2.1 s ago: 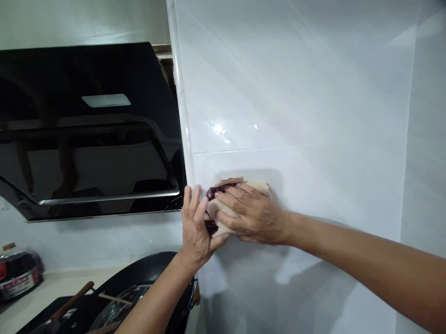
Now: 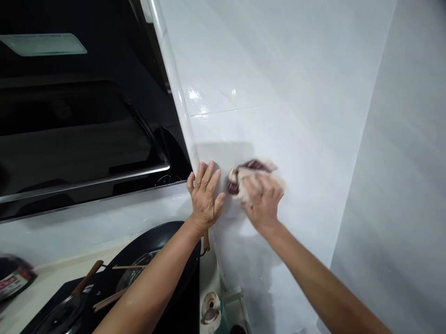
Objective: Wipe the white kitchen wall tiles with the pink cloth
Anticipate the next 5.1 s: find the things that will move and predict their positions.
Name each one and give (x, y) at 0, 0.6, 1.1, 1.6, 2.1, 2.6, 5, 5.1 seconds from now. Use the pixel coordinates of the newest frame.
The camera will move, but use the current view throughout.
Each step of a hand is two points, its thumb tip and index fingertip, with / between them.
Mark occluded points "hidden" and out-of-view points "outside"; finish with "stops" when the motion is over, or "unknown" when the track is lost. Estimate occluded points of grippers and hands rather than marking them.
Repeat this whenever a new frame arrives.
pink cloth with purple band: (254, 181) (290, 218) (275, 237) (325, 148) (328, 244) (320, 244) hidden (324, 186)
right hand: (241, 199)/(245, 180) (284, 223)/(297, 211) (269, 244)/(280, 234) (317, 156)/(334, 138) (326, 236)/(333, 234) (313, 242)/(327, 244) unknown

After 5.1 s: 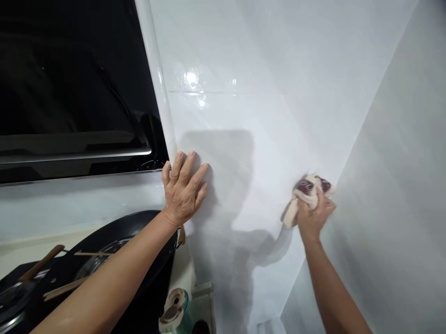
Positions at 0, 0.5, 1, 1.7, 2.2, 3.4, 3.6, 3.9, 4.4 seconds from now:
pink cloth with purple band: (307, 193) (306, 137) (329, 175) (333, 189) (326, 164) (306, 133) (344, 89) outside (153, 26)
left hand: (205, 183)/(208, 165) (202, 180)/(208, 164) (201, 180)/(207, 163) (201, 180)/(206, 164) (199, 182)/(206, 165) (209, 184)/(209, 168) (213, 186)/(210, 168) (215, 188)/(209, 168) (193, 182)/(175, 158)
right hand: (300, 202)/(316, 191) (303, 147)/(321, 125) (321, 183)/(334, 173) (329, 193)/(344, 188) (316, 172)/(338, 156) (293, 147)/(306, 126) (326, 102)/(354, 74) outside (150, 71)/(133, 19)

